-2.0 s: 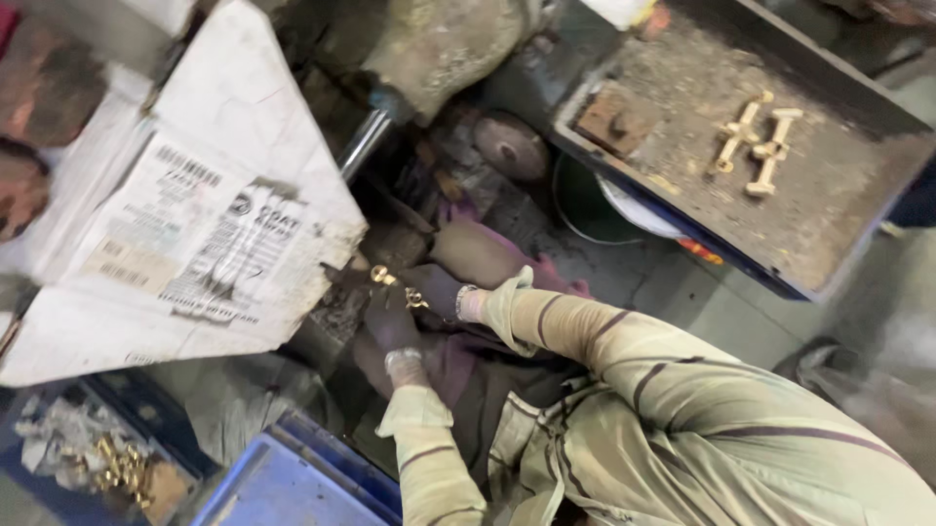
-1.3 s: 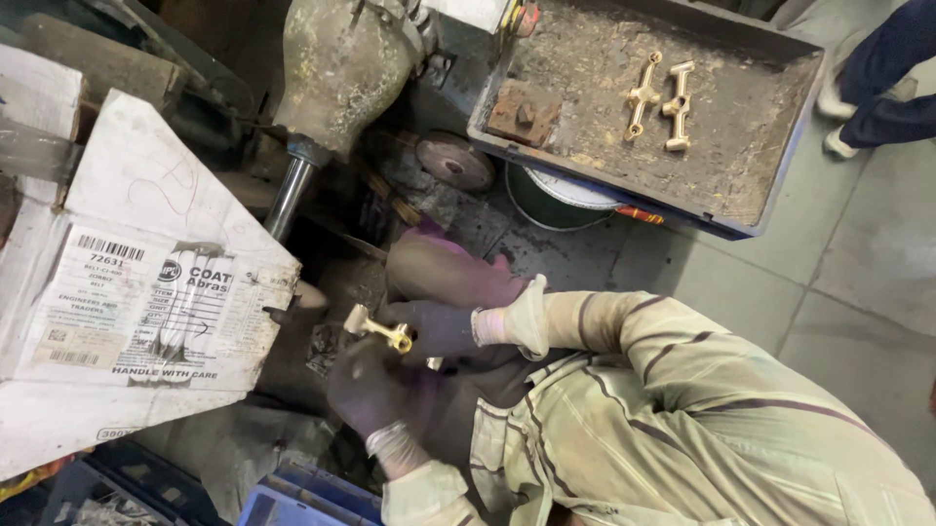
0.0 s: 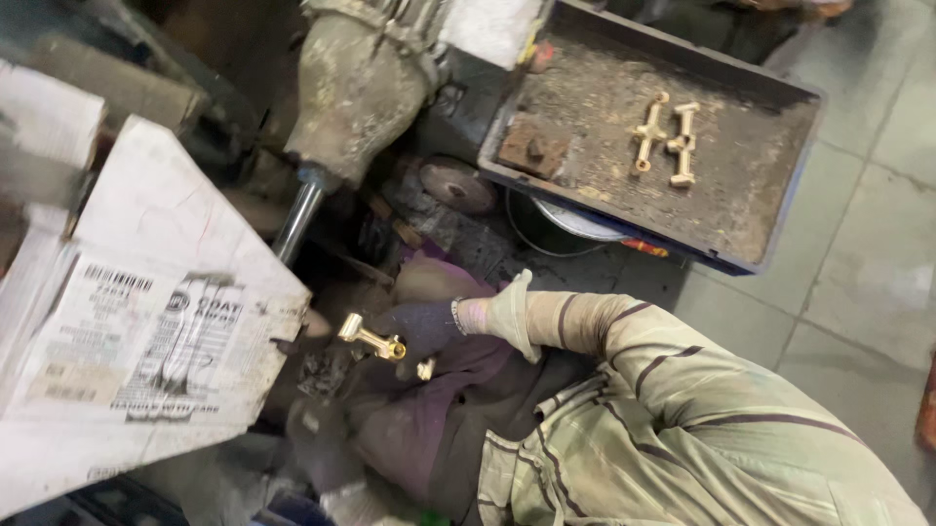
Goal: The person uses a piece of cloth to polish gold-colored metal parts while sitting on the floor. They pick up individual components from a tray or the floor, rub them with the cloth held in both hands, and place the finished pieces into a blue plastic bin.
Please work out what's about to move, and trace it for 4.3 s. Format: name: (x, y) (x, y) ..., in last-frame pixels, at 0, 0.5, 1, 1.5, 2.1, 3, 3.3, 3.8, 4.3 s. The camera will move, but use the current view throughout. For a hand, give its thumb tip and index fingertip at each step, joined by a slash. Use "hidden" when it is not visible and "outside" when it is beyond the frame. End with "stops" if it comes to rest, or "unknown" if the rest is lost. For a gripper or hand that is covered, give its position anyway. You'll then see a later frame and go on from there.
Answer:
gold T-ended brass fitting: (389, 348) (386, 352) (394, 358) (408, 340) (401, 327) (417, 307) (407, 331) (419, 340) (377, 315)
left hand: (332, 407)/(308, 401) (367, 357)/(350, 356) (371, 351)/(371, 338) (384, 328)/(384, 327) (384, 319)/(375, 315) (386, 305)/(396, 295) (380, 324)/(383, 311) (375, 336)/(382, 329) (366, 312)/(347, 308)
right hand: (409, 378)/(384, 354) (390, 364)/(378, 354) (407, 377)/(409, 362) (411, 368)/(384, 349) (398, 356)/(380, 341) (427, 319)/(415, 326) (410, 366)/(398, 364) (437, 352)/(424, 357) (390, 344)/(366, 336)

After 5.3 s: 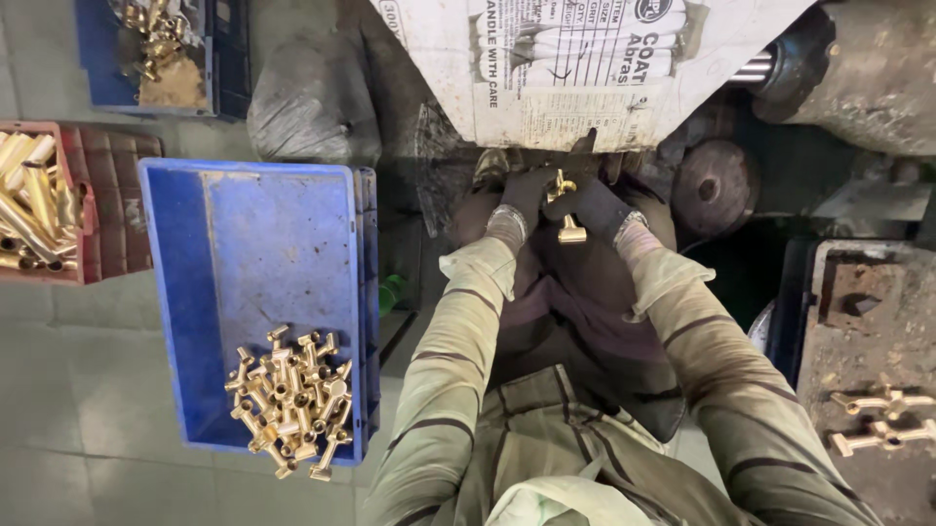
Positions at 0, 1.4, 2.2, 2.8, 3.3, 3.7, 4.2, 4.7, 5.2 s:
gold T-ended brass fitting: (565, 205) (572, 215) (572, 212) (617, 278) (691, 430) (675, 403) (689, 405) (905, 425) (861, 478)
small dirty polishing cloth: hidden hidden hidden (576, 234) (643, 357) (638, 346) (644, 348) (555, 317) (587, 326)
left hand: (552, 185)/(554, 166) (562, 184)/(557, 171) (558, 183)/(557, 166) (588, 253)/(591, 223) (635, 378)/(657, 347) (650, 376)/(659, 332) (648, 374)/(663, 329) (559, 332)/(558, 274) (585, 330)/(594, 317)
right hand: (549, 213)/(546, 202) (547, 226)/(553, 201) (556, 221)/(557, 208) (575, 288)/(595, 240) (626, 340)/(699, 342) (643, 313)/(685, 313) (637, 333)/(691, 322) (832, 400)/(907, 422) (831, 469)/(853, 482)

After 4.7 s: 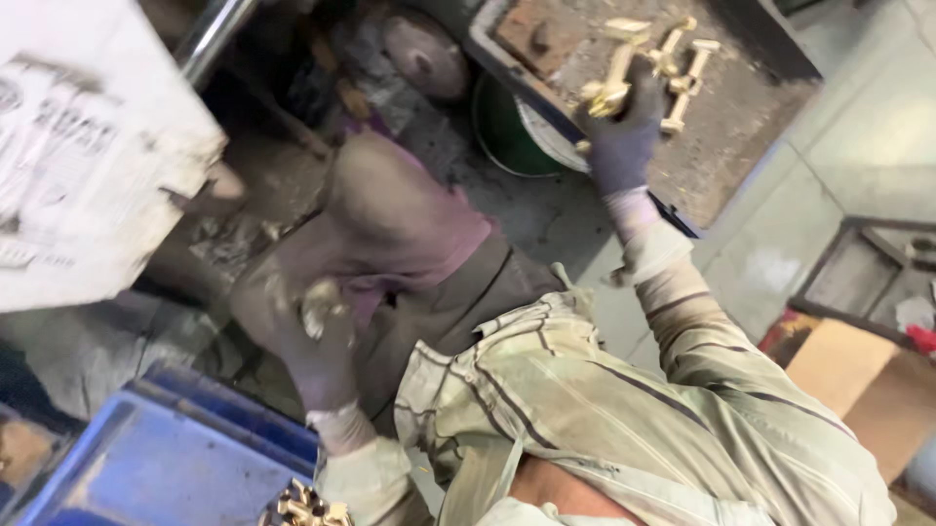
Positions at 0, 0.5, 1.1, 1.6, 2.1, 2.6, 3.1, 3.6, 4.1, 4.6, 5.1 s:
gold T-ended brass fitting: (611, 80) (708, 108) (705, 55) (730, 75) stops
gold T-ended brass fitting: hidden hidden hidden hidden hidden outside outside outside (249, 295) (363, 177) (337, 169)
small dirty polishing cloth: (322, 307) (339, 291) (346, 284) (320, 332) (281, 338) hidden hidden hidden hidden hidden hidden
small brown lump of polishing compound: (540, 34) (540, 34) (540, 34) outside (292, 216) (296, 256) (297, 248) (299, 239) (301, 228) (313, 158) (261, 172)
left hand: (339, 311)/(282, 280) (342, 294)/(334, 280) (336, 278)/(343, 260) (309, 328)/(309, 307) (310, 331)/(292, 325) outside outside outside (274, 295)/(262, 278) (341, 174)/(327, 176) (350, 171)/(326, 172)
right hand: (590, 103)/(637, 61) (696, 118)/(718, 109) (679, 68)/(701, 43) outside (311, 204)/(290, 167) (319, 235)/(294, 206) (322, 237)/(303, 214) (338, 215)/(319, 198) (327, 213)/(319, 205) (311, 155)/(308, 131) (276, 163)/(271, 134)

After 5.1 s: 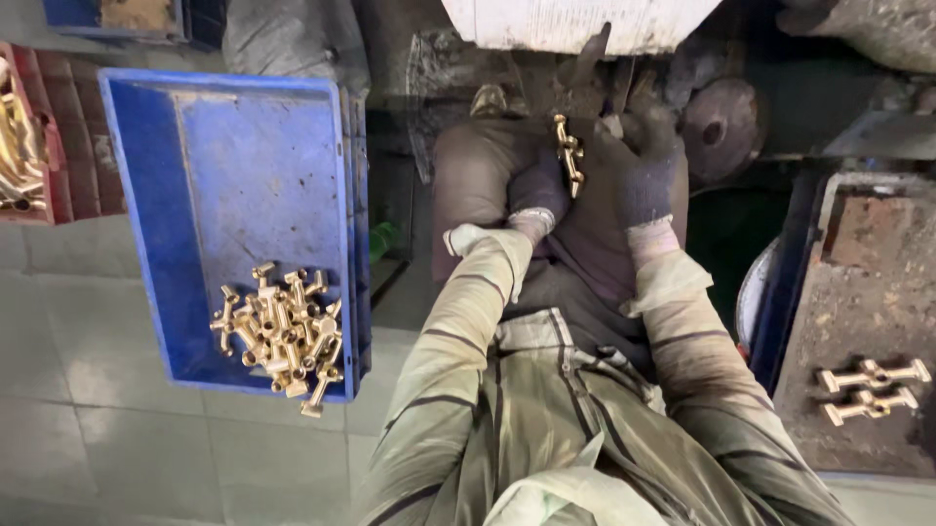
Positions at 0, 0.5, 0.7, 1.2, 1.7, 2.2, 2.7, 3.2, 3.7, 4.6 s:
gold T-ended brass fitting: (567, 153) (560, 160) (556, 162) (572, 186) (581, 200) (556, 154) (554, 138) (551, 148) (563, 155) (577, 191)
small brown lump of polishing compound: (611, 127) (615, 125) (623, 132) (628, 153) (633, 178) (606, 115) (577, 88) hidden hidden (840, 237)
left hand: (574, 165)/(557, 145) (561, 171)/(561, 145) (559, 160)/(548, 155) (549, 209)/(547, 210) (588, 215)/(582, 207) (576, 165)/(546, 154) (570, 139)/(549, 144) (570, 151)/(543, 149) (579, 163)/(563, 162) (586, 203)/(582, 198)
right hand: (601, 125)/(620, 106) (607, 129)/(632, 101) (614, 132)/(634, 110) (598, 188)/(605, 174) (592, 206)/(604, 174) (594, 131)/(621, 96) (560, 100)/(577, 89) (566, 92)/(580, 79) (726, 133)/(767, 119) (811, 237)/(887, 238)

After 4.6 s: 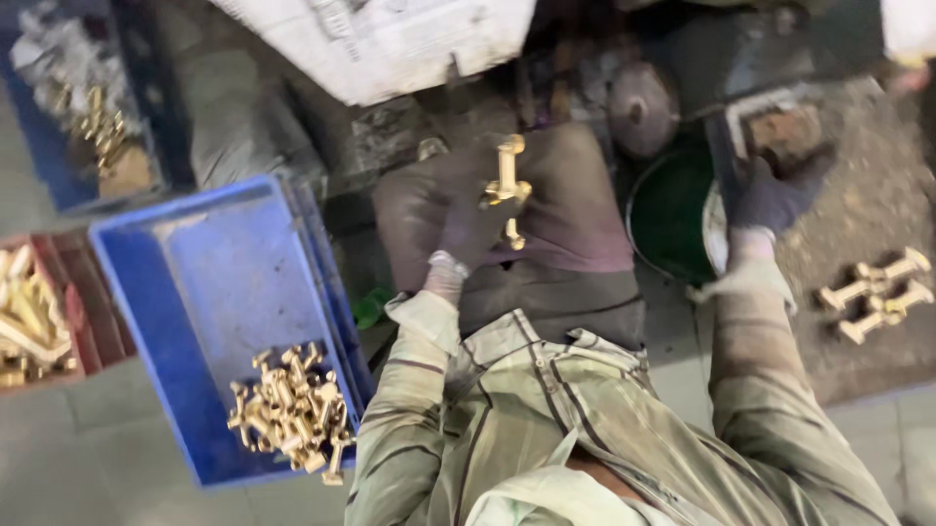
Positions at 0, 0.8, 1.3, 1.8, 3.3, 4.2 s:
gold T-ended brass fitting: (509, 191) (523, 185) (518, 180) (500, 152) (483, 150) (491, 136)
small dirty polishing cloth: hidden (512, 219) (476, 207) (493, 193) hidden hidden
small brown lump of polishing compound: (785, 153) (765, 159) stops
left hand: (519, 199)/(518, 197) (527, 220)/(515, 196) (493, 203)/(487, 185) (487, 162)/(492, 155) (474, 164)/(480, 147) (477, 150)/(482, 144)
right hand: (759, 163)/(832, 139) (530, 210)/(521, 193) (511, 204)/(508, 182) (489, 172)/(496, 135) (472, 154)/(488, 141) (487, 145)/(493, 140)

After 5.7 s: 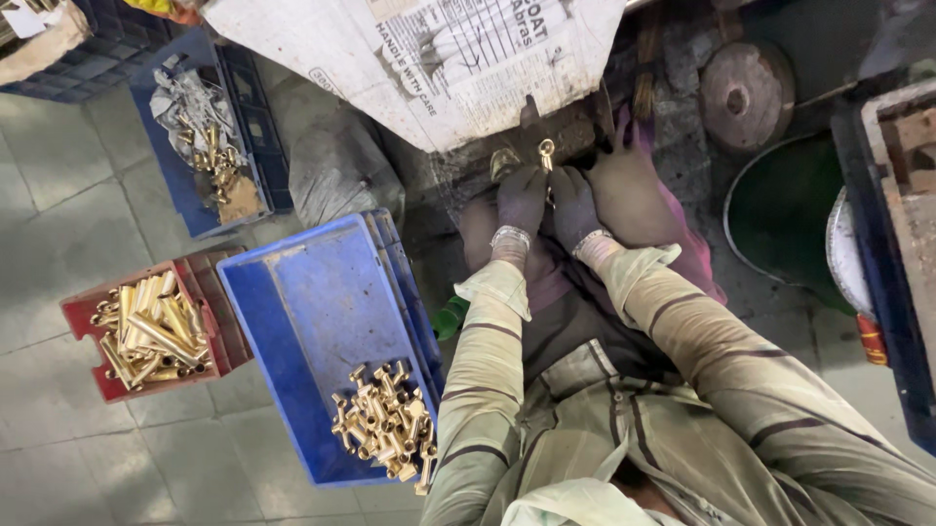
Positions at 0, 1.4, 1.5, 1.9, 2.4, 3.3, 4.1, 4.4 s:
left hand: (541, 172)/(543, 175) (532, 170)/(541, 169) (532, 162)/(539, 162) (537, 173)/(545, 169) (541, 167)/(551, 155) (525, 161)/(531, 151) (542, 161)/(543, 166) (547, 156)/(548, 161)
right hand: (540, 198)/(549, 177) (546, 198)/(525, 169) (547, 191)/(526, 163) (537, 167)/(545, 153) (546, 163)/(566, 154) (531, 165)/(545, 151) (552, 175)/(546, 162) (551, 175)/(551, 168)

